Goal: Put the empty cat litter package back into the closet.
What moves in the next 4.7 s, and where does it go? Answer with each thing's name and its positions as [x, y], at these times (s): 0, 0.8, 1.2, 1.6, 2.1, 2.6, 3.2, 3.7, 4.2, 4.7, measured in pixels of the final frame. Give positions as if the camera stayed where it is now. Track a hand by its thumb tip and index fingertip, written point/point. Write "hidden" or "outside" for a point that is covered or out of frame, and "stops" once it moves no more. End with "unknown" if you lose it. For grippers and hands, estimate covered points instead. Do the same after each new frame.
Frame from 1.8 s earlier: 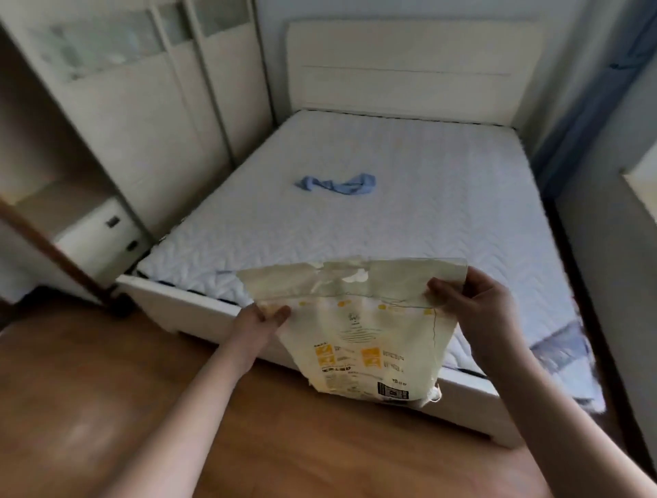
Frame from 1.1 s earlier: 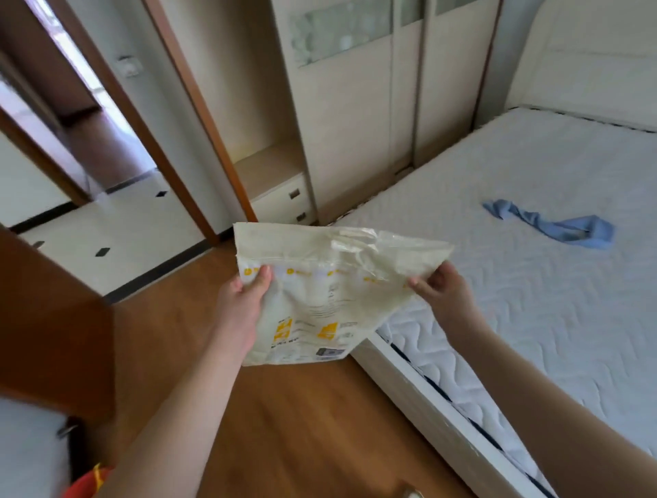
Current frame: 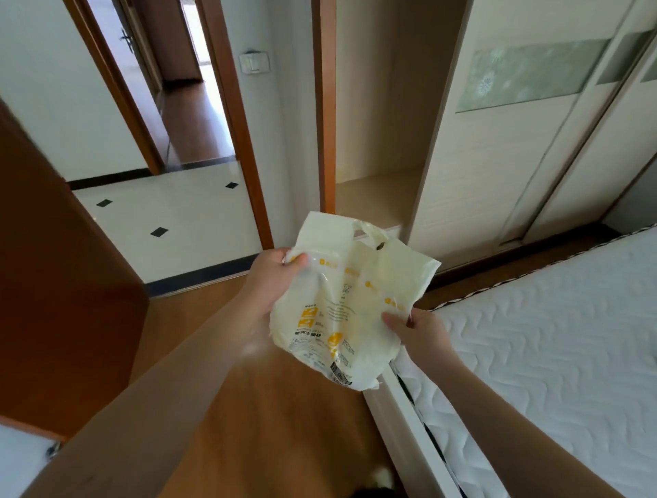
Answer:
pale yellow cat litter package: [344, 300] [369, 218] [365, 204] [376, 196] [388, 173] [363, 161] [340, 172] [338, 160] [344, 158] [340, 162]
left hand: [307, 255]/[310, 260] [353, 170]/[355, 167] [358, 162]/[355, 165] [369, 151]/[372, 155] [370, 146]/[372, 143] [348, 135]/[346, 135] [339, 142]/[328, 152] [341, 149]/[341, 152] [347, 140]/[346, 143] [340, 152]/[327, 141]
right hand: [384, 315]/[388, 330] [385, 209]/[398, 217] [373, 190]/[378, 200] [384, 173]/[388, 179] [383, 161]/[387, 170] [368, 151]/[369, 157] [359, 168]/[358, 170] [344, 166]/[340, 166] [358, 161]/[354, 157] [351, 169]/[346, 171]

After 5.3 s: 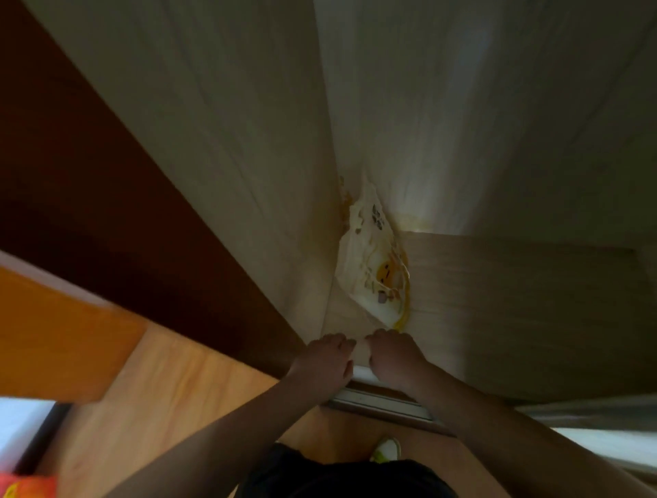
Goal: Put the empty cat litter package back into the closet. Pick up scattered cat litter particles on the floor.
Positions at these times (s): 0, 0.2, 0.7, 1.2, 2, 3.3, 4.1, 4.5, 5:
left hand: [353, 356]/[354, 334] [327, 390]/[322, 374] [274, 432]/[262, 412] [107, 481]/[104, 452] outside unknown
right hand: [374, 352]/[368, 340] [365, 381]/[351, 359] [302, 417]/[301, 397] [138, 456]/[154, 437] outside unknown

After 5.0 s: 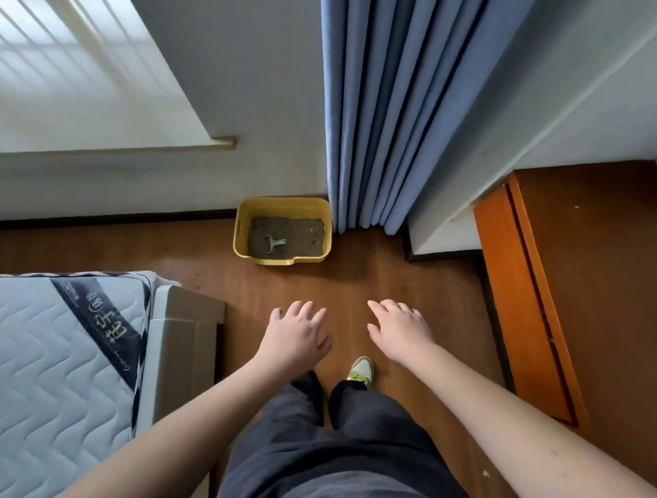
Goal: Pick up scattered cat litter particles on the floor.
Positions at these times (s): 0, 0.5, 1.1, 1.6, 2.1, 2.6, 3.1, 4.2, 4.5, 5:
left hand: [334, 331]/[324, 302] [335, 265]/[333, 249] [358, 257]/[359, 247] [373, 267]/[377, 257] [387, 263]/[390, 264] [396, 262]/[402, 267] [394, 253]/[402, 260] [393, 261]/[401, 269] [410, 258]/[417, 267] [425, 253]/[434, 261]
right hand: [370, 321]/[371, 297] [366, 276]/[368, 261] [382, 253]/[378, 246] [399, 278]/[400, 272] [410, 273]/[412, 271] [438, 266]/[441, 265] [438, 264]/[442, 267] [426, 270]/[427, 268] [449, 273]/[451, 272] [453, 272]/[459, 271]

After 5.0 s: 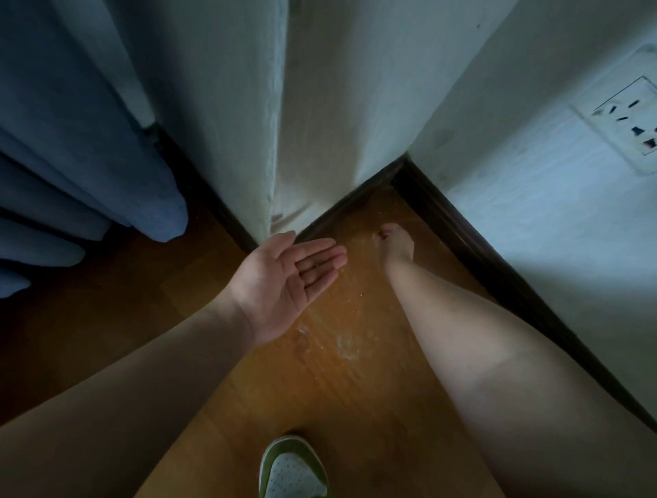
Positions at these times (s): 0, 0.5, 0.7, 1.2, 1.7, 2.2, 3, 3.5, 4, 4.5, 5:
small cat litter particles: [357, 279] [357, 279] [357, 279] [303, 316] [302, 327] [292, 331] [279, 346] [256, 330] [250, 332] [246, 337] [253, 332]
left hand: [293, 237]/[333, 244] [283, 256]/[323, 257] [275, 267]/[313, 267] [295, 297]/[314, 310] [285, 308]/[324, 308] [277, 312]/[315, 313] [265, 330]/[301, 331] [235, 316]/[273, 314] [235, 317]/[265, 316] [223, 323]/[258, 321] [236, 318]/[265, 317]
right hand: [375, 235]/[382, 226] [378, 231]/[379, 234] [374, 235]/[374, 233] [305, 317]/[306, 312] [384, 304]/[384, 293] [367, 294]/[363, 291] [332, 295]/[327, 293] [326, 297]/[312, 299] [266, 312]/[264, 309] [293, 299]/[285, 294] [256, 315]/[256, 314]

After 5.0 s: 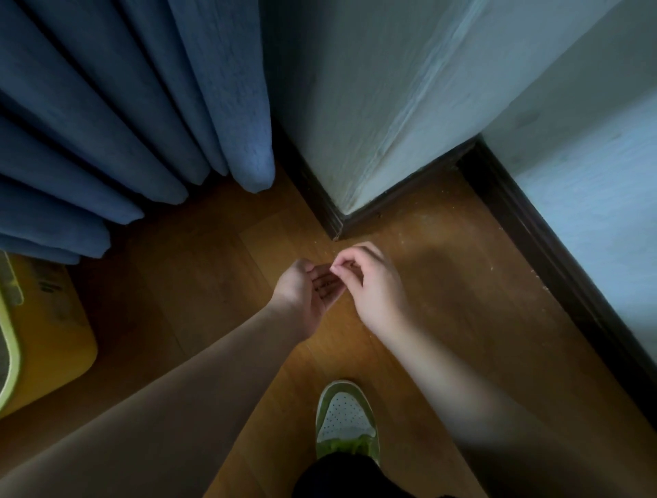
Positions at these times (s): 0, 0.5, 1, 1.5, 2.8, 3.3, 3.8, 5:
small cat litter particles: [324, 284] [326, 281] [328, 268] [316, 287] [262, 280] [255, 281] [242, 311] hidden
left hand: [316, 267]/[340, 270] [313, 263]/[341, 262] [313, 249]/[345, 250] [310, 267]/[337, 267] [246, 263]/[283, 258] [240, 265]/[277, 258] [225, 297]/[268, 283] unknown
right hand: [336, 266]/[336, 265] [373, 256]/[364, 247] [366, 248]/[359, 247] [331, 276]/[330, 270] [315, 240]/[318, 233] [321, 245]/[317, 244] [325, 274]/[327, 266] unknown

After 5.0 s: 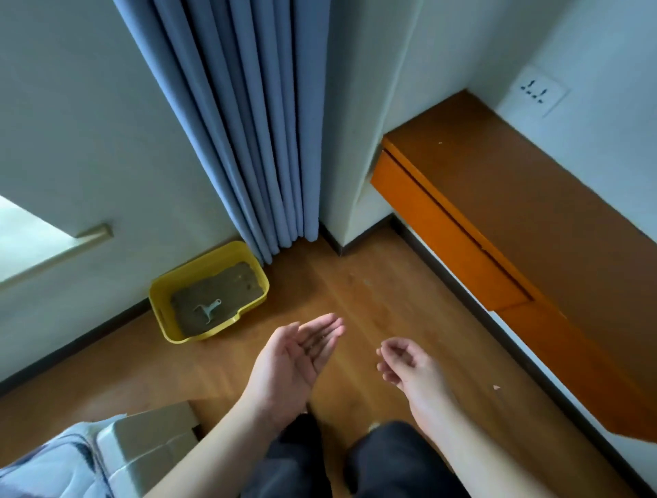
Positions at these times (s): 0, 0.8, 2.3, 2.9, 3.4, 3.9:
small cat litter particles: [315, 342] outside outside outside outside hidden
left hand: [303, 325]/[337, 320] outside outside outside outside outside
right hand: [382, 350]/[379, 346] outside outside outside outside outside

